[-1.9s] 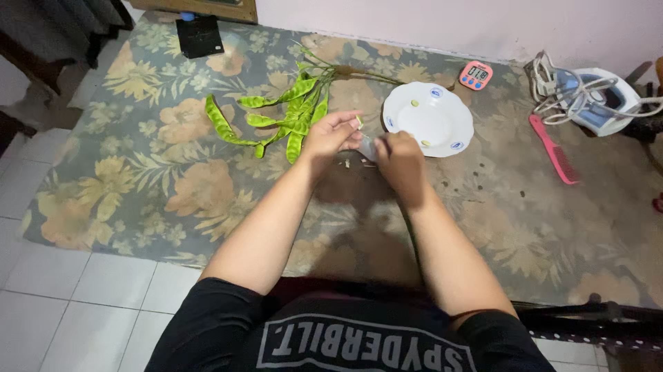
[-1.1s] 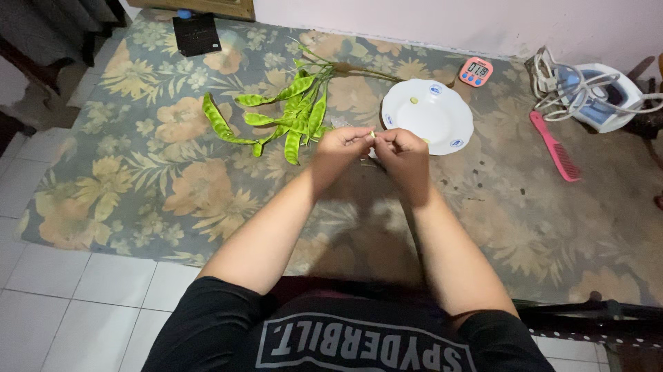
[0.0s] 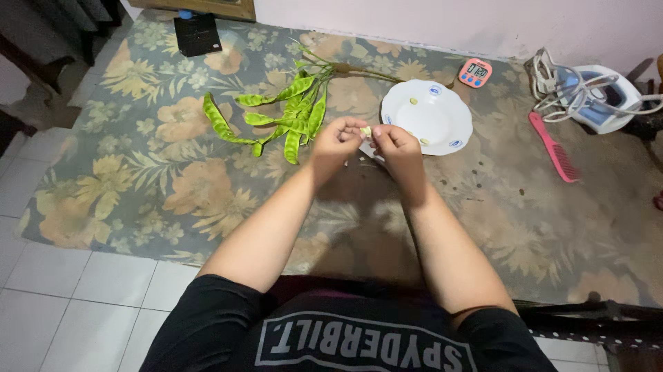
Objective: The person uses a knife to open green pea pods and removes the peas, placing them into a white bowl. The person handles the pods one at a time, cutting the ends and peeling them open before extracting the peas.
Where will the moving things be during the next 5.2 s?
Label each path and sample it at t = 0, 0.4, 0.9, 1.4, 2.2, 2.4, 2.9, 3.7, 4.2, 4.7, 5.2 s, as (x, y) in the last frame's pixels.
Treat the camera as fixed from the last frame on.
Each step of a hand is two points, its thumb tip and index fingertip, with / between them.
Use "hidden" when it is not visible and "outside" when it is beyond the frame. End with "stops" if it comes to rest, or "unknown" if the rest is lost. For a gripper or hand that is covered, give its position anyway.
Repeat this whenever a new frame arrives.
small pale green bean: (366, 132) (376, 136) (372, 137) (355, 121) hidden hidden hidden (425, 136) stops
small pale green bean: hidden hidden hidden hidden hidden hidden hidden (362, 130) (366, 127) (366, 131) (341, 102)
left hand: (362, 136)/(364, 127) (370, 139)/(372, 134) (370, 139)/(377, 127) (355, 125)/(354, 116) (350, 128)/(353, 110) (348, 123)/(346, 110) (348, 121)/(345, 112) (365, 135)/(366, 130) (362, 134)/(367, 123) (364, 137)/(366, 127) (334, 107)/(334, 102)
right hand: (379, 131)/(371, 132) (382, 129)/(378, 133) (381, 132)/(374, 136) (366, 143)/(363, 135) (442, 116)/(440, 103) (413, 127)/(410, 120) (381, 149)/(382, 146) (373, 136)/(373, 128) (375, 132)/(372, 131) (372, 135)/(373, 132) (375, 157)/(379, 145)

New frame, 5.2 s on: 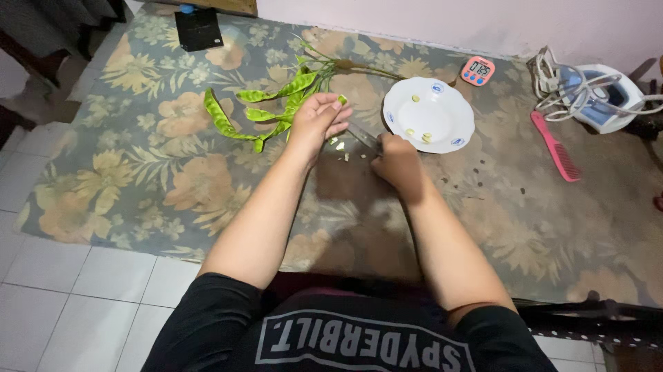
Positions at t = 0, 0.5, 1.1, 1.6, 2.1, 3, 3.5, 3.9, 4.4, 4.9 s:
steel kitchen knife: (374, 146) (380, 118) (368, 127) (371, 140) (369, 139) (367, 126) (380, 126) (390, 129) (380, 128) (363, 133)
small pale green bean: (343, 99) (353, 107) (358, 114) (357, 120) (358, 119) (357, 119) (360, 118) (361, 118) (355, 121) (351, 126)
left hand: (336, 105)/(336, 99) (348, 112)/(352, 107) (353, 122)/(358, 111) (352, 128)/(352, 120) (353, 126)/(355, 118) (354, 125)/(356, 117) (352, 126)/(353, 103) (354, 127)/(362, 110) (353, 122)/(350, 107) (347, 124)/(349, 109)
right hand: (377, 155)/(380, 143) (386, 130)/(378, 113) (377, 138)/(365, 116) (377, 147)/(364, 122) (373, 147)/(365, 120) (375, 133)/(364, 120) (393, 122)/(373, 121) (400, 117)/(386, 137) (391, 123)/(382, 138) (374, 133)/(356, 135)

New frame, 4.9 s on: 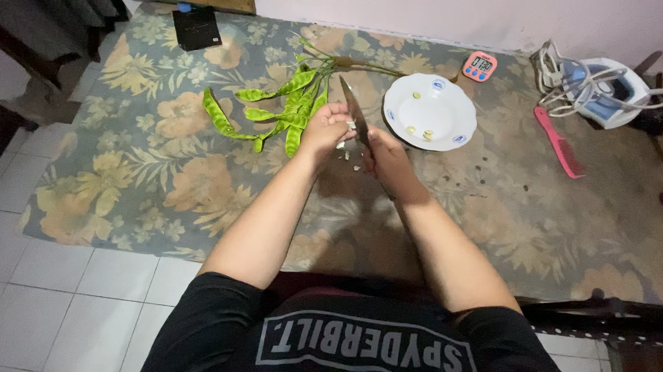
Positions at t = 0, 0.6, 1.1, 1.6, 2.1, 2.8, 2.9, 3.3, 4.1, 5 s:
steel kitchen knife: (363, 132) (372, 129) (394, 124) (457, 104) (409, 120) (368, 145) (362, 147) (374, 153) stops
small pale green bean: (351, 125) (359, 129) (366, 132) (401, 121) (436, 109) stops
left hand: (347, 124)/(349, 109) (332, 111)/(325, 90) (361, 129)/(357, 115) (313, 102)/(309, 94) (320, 131)/(303, 126) (321, 111)/(323, 114) (329, 108)/(331, 114) (339, 114)/(342, 121) (331, 115)/(338, 118) (335, 115)/(336, 113)
right hand: (374, 132)/(356, 135) (379, 130)/(378, 147) (372, 132)/(373, 137) (443, 109)/(438, 117) (398, 130)/(400, 144) (357, 144)/(361, 124) (340, 141)/(344, 122) (355, 111)/(352, 122) (348, 128)/(339, 132) (342, 131)/(341, 137)

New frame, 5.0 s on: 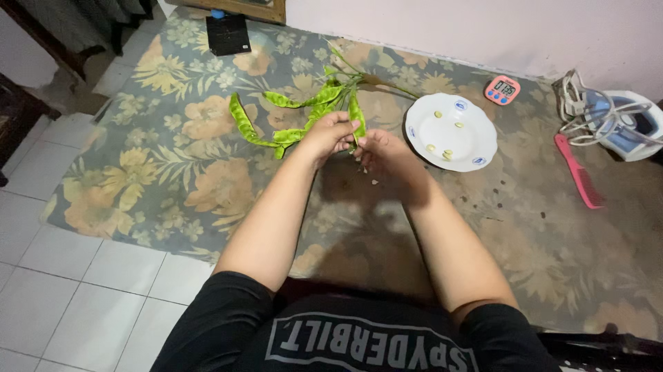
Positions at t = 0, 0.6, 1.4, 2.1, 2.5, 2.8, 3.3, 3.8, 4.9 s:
short green pod segment: hidden hidden (353, 140) (385, 132) (387, 131) (388, 133) (387, 132) (388, 136) (391, 139)
left hand: (356, 123)/(357, 121) (357, 119)/(354, 125) (343, 109)/(337, 108) (374, 131)/(373, 136) (376, 133)/(377, 145) (379, 130)/(380, 142) (376, 133)/(380, 148) (383, 143)/(381, 149) (387, 146)/(388, 136)
right hand: (363, 139)/(361, 144) (358, 144)/(359, 141) (363, 151)/(370, 148) (400, 136)/(401, 122) (389, 137)/(384, 149) (396, 133)/(385, 145) (397, 132)/(391, 144) (397, 136)/(401, 152) (398, 133)/(412, 152)

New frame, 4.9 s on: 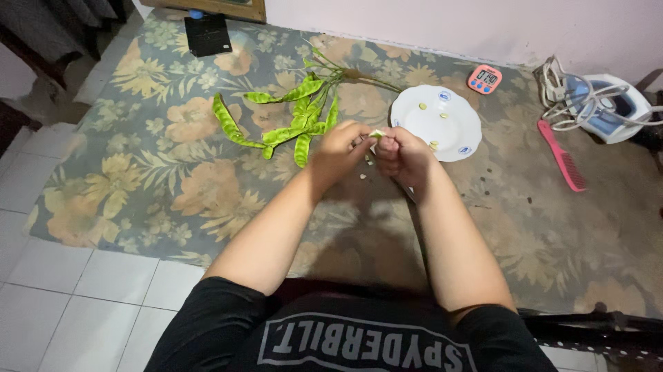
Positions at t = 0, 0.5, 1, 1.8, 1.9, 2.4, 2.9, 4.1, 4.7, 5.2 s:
short green pod segment: (377, 134) (372, 135) (373, 131) (362, 127) (365, 127) (371, 135) (368, 146) (361, 115) (370, 121) (363, 135)
left hand: (374, 142)/(374, 132) (370, 141)/(367, 142) (368, 138)/(368, 139) (359, 129)/(359, 128) (362, 131)/(360, 128) (362, 134)/(366, 135) (360, 142)/(366, 143) (352, 117)/(355, 116) (361, 124)/(364, 118) (359, 124)/(360, 130)
right hand: (384, 128)/(399, 147) (376, 141)/(383, 145) (369, 137)/(383, 148) (373, 148)/(381, 154) (374, 140)/(372, 142) (384, 129)/(378, 134) (384, 137)/(380, 142) (452, 116)/(448, 115) (379, 132)/(379, 124) (377, 142)/(375, 134)

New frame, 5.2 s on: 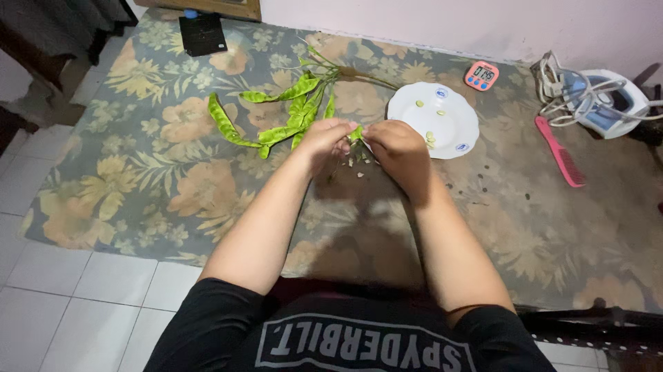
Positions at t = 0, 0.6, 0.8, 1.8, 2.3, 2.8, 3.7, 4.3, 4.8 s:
short green pod segment: (356, 133) (363, 138) (367, 143) (361, 125) (370, 120) (367, 137) (361, 131) (355, 121) (366, 129)
left hand: (353, 123)/(355, 128) (358, 128)/(358, 132) (360, 130)/(361, 132) (353, 120)/(351, 114) (363, 132)/(366, 117) (365, 144)/(365, 136) (358, 127)/(360, 130) (347, 119)/(351, 116) (363, 130)/(362, 131)
right hand: (370, 141)/(368, 133) (372, 130)/(368, 144) (375, 132)/(369, 141) (368, 141)/(368, 138) (380, 124)/(375, 120) (368, 139)/(374, 143) (363, 138)/(369, 131) (361, 138)/(364, 125) (370, 128)/(371, 138)

